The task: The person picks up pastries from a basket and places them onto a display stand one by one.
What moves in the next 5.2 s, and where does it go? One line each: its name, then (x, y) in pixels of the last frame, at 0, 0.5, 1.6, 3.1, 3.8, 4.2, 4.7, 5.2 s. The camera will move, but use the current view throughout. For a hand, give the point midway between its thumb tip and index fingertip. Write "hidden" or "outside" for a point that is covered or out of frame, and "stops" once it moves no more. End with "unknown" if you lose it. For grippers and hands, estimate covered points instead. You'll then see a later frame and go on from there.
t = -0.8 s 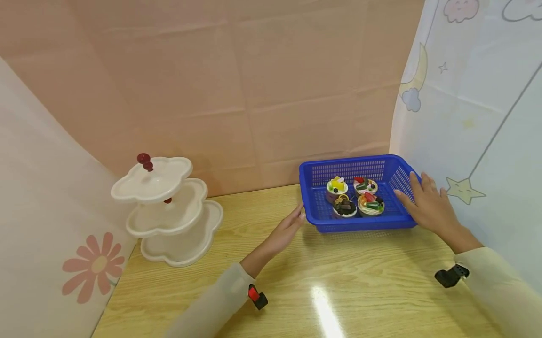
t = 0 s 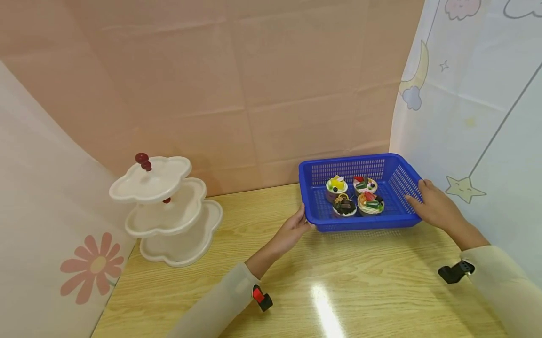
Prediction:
left hand: (314, 212) (315, 214) (316, 215) (318, 215) (319, 214) (320, 214) (318, 211) (328, 190)

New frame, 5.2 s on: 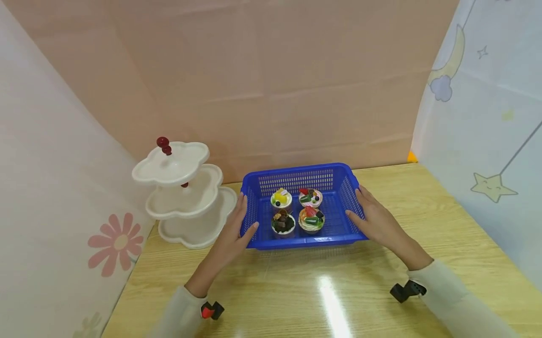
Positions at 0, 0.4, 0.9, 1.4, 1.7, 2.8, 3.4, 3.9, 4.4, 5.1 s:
yellow fruit-topped pastry: (281, 200) (281, 200) (281, 200) (281, 200) (281, 200) (281, 199) (282, 198) (282, 195) (279, 187) (266, 183)
left hand: (254, 212) (267, 195) (276, 190) (280, 197) (280, 200) (284, 202) (285, 202) (286, 198) (282, 186) (271, 182)

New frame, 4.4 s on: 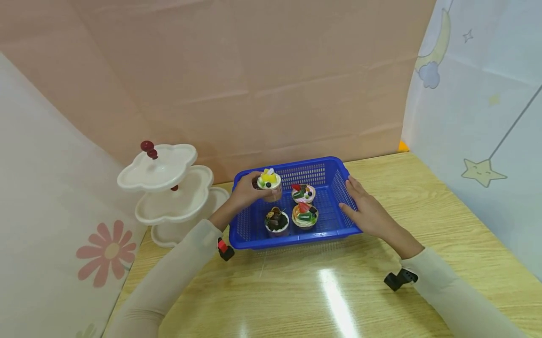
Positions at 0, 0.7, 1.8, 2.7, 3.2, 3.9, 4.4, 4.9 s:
yellow fruit-topped pastry: (270, 185) (256, 182) (216, 177) (158, 169) (129, 166) (117, 163) (123, 160) (128, 162)
left hand: (274, 184) (261, 181) (220, 176) (159, 169) (129, 166) (116, 160) (122, 158) (127, 159)

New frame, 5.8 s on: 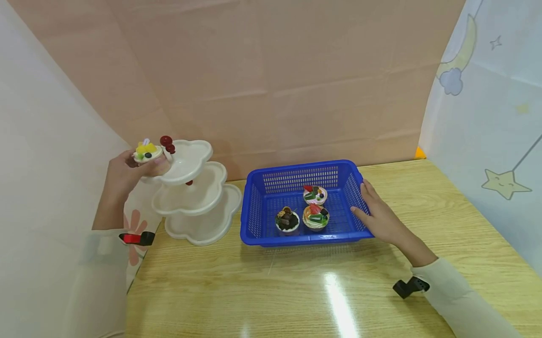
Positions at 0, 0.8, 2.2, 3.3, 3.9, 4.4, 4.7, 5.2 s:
left hand: (150, 154) (122, 156) (220, 197) (273, 210) (284, 212) (290, 219) (291, 221) (291, 225)

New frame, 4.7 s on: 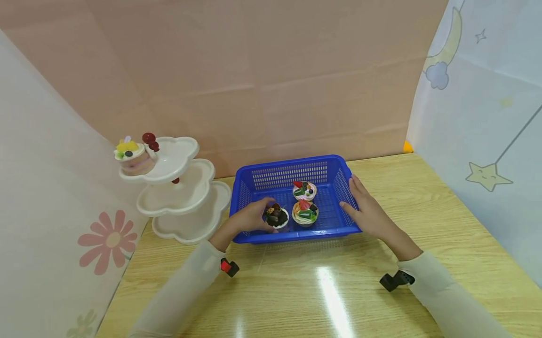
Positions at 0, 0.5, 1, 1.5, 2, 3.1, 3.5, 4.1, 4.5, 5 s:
chocolate-topped pastry: (276, 218) (277, 218) (277, 218) (277, 215) (276, 207) (253, 184) (236, 179) (203, 169) (182, 160) (165, 154)
left hand: (280, 218) (280, 222) (280, 222) (282, 221) (280, 211) (257, 185) (239, 180) (206, 169) (184, 162) (167, 155)

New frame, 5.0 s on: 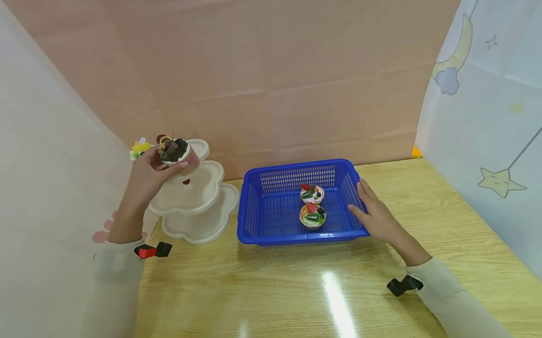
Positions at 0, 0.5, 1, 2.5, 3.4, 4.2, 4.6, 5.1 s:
left hand: (180, 155) (173, 154) (172, 152) (175, 157) (173, 158) (159, 160) (172, 170) (238, 184)

